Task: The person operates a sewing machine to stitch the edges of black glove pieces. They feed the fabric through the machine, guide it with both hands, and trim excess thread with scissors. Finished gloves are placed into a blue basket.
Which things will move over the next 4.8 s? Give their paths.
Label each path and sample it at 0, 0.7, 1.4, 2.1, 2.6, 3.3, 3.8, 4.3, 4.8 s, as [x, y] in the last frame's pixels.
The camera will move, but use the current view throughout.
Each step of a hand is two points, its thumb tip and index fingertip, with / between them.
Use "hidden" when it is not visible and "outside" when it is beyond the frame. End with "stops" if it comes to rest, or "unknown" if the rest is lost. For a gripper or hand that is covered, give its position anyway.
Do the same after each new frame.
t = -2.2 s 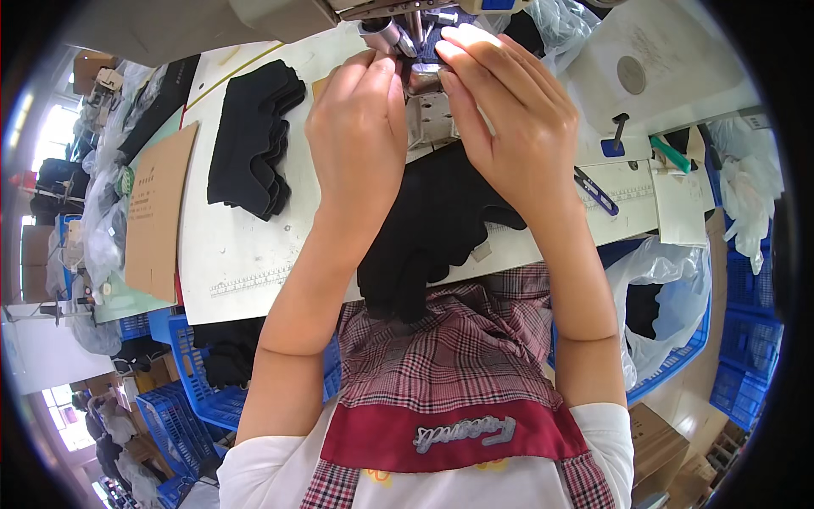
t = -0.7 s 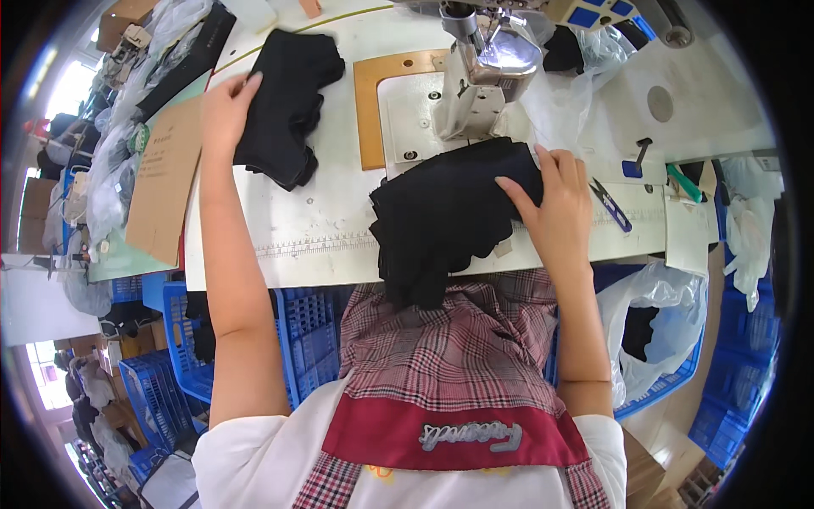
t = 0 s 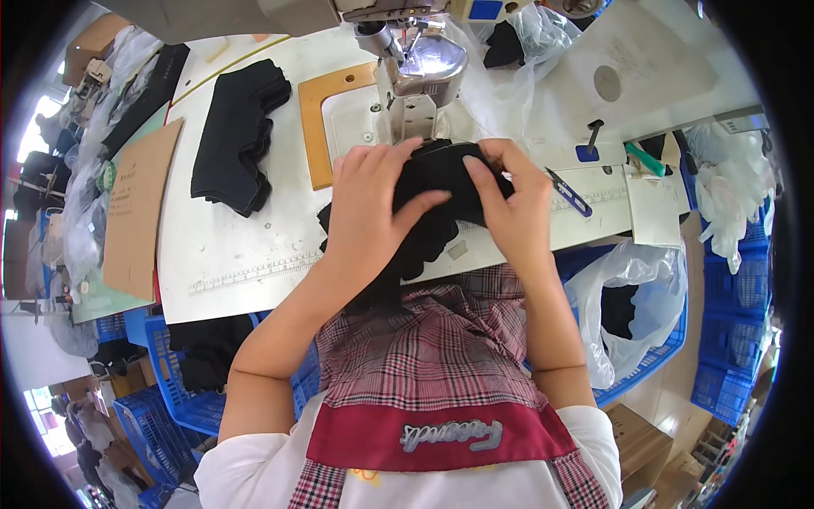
black fabric piece: [422, 193] [397, 142] [384, 145] [388, 140] [407, 136] [419, 128] [415, 102] [413, 68] [425, 55]
left hand: [435, 184]/[416, 152] [390, 73]/[390, 95] [383, 70]/[384, 85] [371, 79]/[379, 92] [381, 81]/[388, 89] [356, 157]/[388, 114] [360, 127]/[390, 87] [363, 106]/[387, 69] [381, 95]/[386, 67]
right hand: [469, 163]/[476, 138] [457, 130]/[436, 80] [446, 127]/[429, 80] [453, 118]/[431, 75] [456, 156]/[431, 112] [472, 170]/[455, 118] [478, 153]/[431, 97] [463, 119]/[419, 76] [447, 121]/[427, 82]

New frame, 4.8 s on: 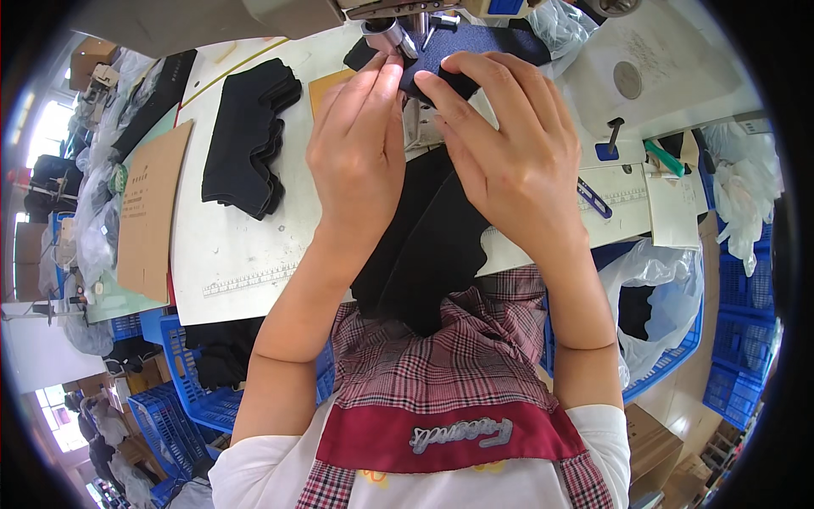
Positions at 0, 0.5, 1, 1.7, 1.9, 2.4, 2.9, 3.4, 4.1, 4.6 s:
black fabric piece: [439, 53] [433, 42] [424, 45] [424, 45] [307, 39] [247, 128] stops
black fabric piece: [439, 239] [439, 239] [439, 239] [439, 239] [439, 239] [428, 240] [404, 158] [414, 144] [401, 152] [395, 148]
left hand: [394, 95]/[398, 65] [395, 80]/[394, 61] [380, 79]/[380, 61] [325, 63]/[381, 78] [308, 32]/[323, 33] [221, 114]/[205, 113] [404, 103]/[405, 119] [400, 76]/[409, 95] [394, 79]/[398, 85] [384, 98]/[387, 103]
right hand: [464, 122]/[442, 82] [459, 98]/[451, 66] [445, 62]/[439, 40] [462, 76]/[456, 46] [486, 152]/[507, 110] [472, 203]/[484, 171] [496, 123]/[481, 79] [475, 128]/[449, 78] [466, 123]/[443, 77] [465, 132]/[438, 84]

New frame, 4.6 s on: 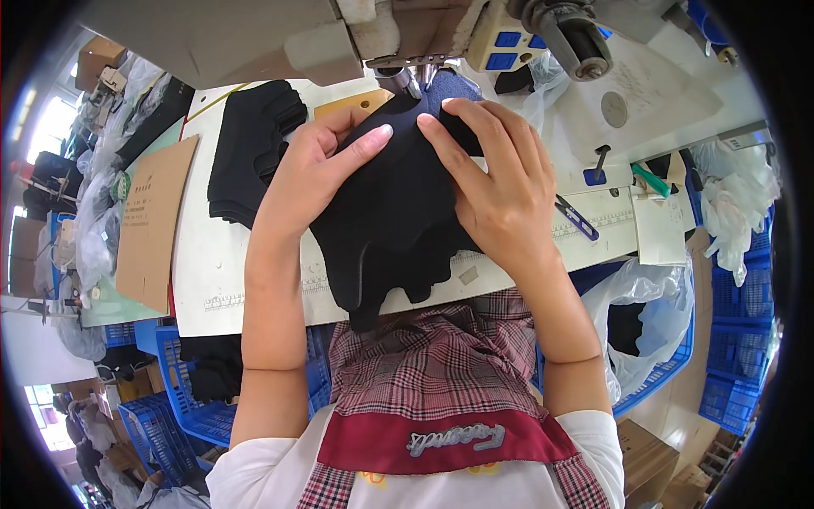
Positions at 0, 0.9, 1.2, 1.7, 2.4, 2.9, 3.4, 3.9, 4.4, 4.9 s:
black fabric piece: [399, 181] [419, 177] [434, 176] [438, 149] [432, 111] [452, 92] [440, 83] [432, 89] [426, 91] [299, 89]
left hand: [388, 131]/[390, 134] [399, 120]/[405, 130] [359, 165]/[375, 135] [370, 172]/[400, 135] [380, 138]/[400, 104] [395, 127]/[401, 102] [391, 116]/[393, 99] [381, 110]/[386, 92] [368, 132]/[369, 128] [255, 54]/[261, 52]
right hand: [460, 164]/[438, 119] [457, 180]/[437, 137] [467, 164]/[443, 125] [491, 222]/[471, 172] [464, 159]/[443, 113] [460, 155]/[437, 118] [456, 138]/[451, 107] [465, 115]/[450, 90] [470, 120]/[451, 92] [465, 196]/[485, 168]

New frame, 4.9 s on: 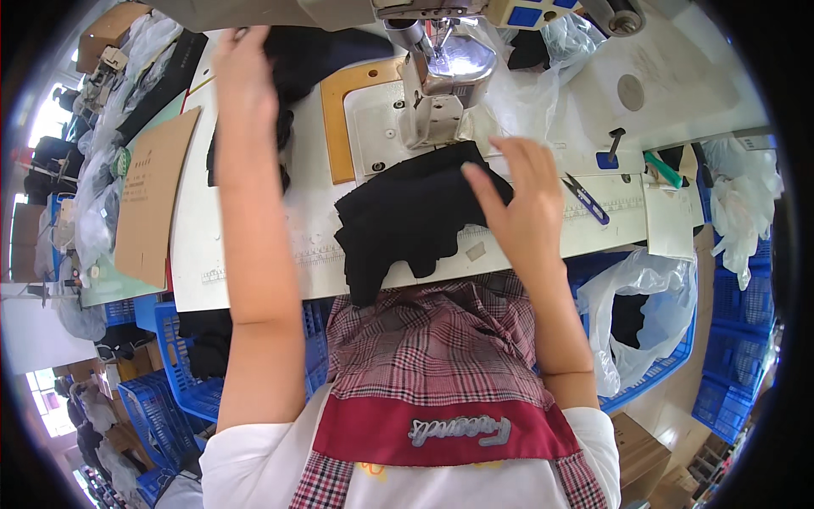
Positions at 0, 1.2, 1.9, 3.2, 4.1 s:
black fabric piece: [305, 53] [252, 116] stops
black fabric piece: [413, 216] [427, 139] [414, 142] [444, 151] [443, 99]
left hand: [261, 20]/[267, 19] [417, 79]/[423, 100] [407, 72]/[413, 88] [410, 84]/[419, 92] [377, 115]/[411, 82]
right hand: [476, 168]/[497, 141] [488, 140]/[459, 81] [472, 123]/[454, 74] [476, 152]/[455, 108] [491, 157]/[464, 106]

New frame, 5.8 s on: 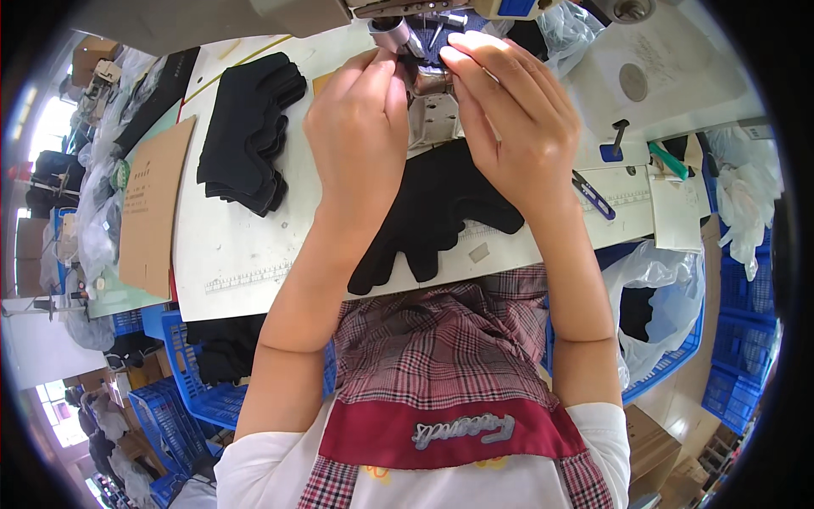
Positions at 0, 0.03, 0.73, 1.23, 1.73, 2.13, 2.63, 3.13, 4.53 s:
black fabric piece: [432, 41] [433, 41] [432, 48] [422, 37] [253, 122] [245, 122] stops
black fabric piece: [426, 210] [426, 210] [426, 210] [426, 210] [410, 210] [441, 193] [414, 155] [409, 155] [412, 144]
left hand: [393, 80]/[390, 61] [392, 79]/[390, 60] [388, 78]/[388, 62] [334, 32]/[365, 38] [212, 111]/[206, 101] [414, 154]/[405, 145] [411, 84]/[404, 105] [406, 73]/[401, 90] [392, 81]/[397, 89]
right hand: [465, 82]/[461, 59] [464, 80]/[461, 58] [460, 70]/[461, 55] [474, 90]/[479, 63] [462, 182]/[490, 154] [488, 166]/[494, 131] [482, 145]/[451, 90] [469, 125]/[453, 72] [480, 130]/[440, 77]

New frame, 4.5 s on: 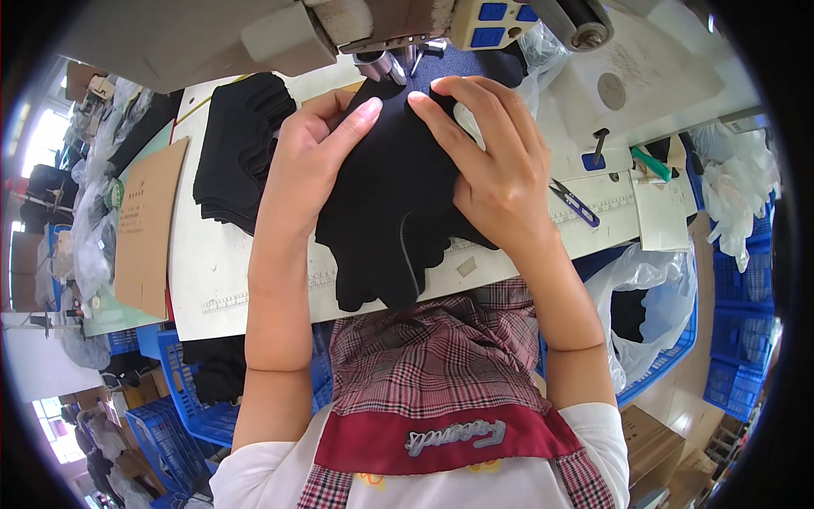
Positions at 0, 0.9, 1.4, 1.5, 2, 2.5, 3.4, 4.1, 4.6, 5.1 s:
black fabric piece: [397, 165] [430, 155] [420, 114] [421, 104] [431, 77] [423, 64] [412, 70] [323, 63] [237, 144] [237, 144]
black fabric piece: [412, 235] [412, 235] [412, 235] [412, 235] [412, 235] [412, 235] [412, 235] [412, 235] [399, 232] [416, 191]
left hand: [377, 104]/[383, 111] [361, 175]/[393, 137] [362, 141]/[389, 100] [365, 136]/[390, 94] [379, 118]/[386, 89] [381, 104]/[385, 89] [370, 102]/[370, 82] [282, 49]/[294, 48] [202, 125]/[186, 122] [417, 148]/[417, 160]
right hand: [462, 149]/[423, 100] [462, 166]/[439, 122] [462, 155]/[434, 113] [462, 147]/[435, 104] [447, 142]/[432, 106] [449, 122]/[443, 95] [440, 82]/[437, 69] [470, 150]/[485, 119] [451, 203]/[478, 178] [492, 166]/[479, 114]

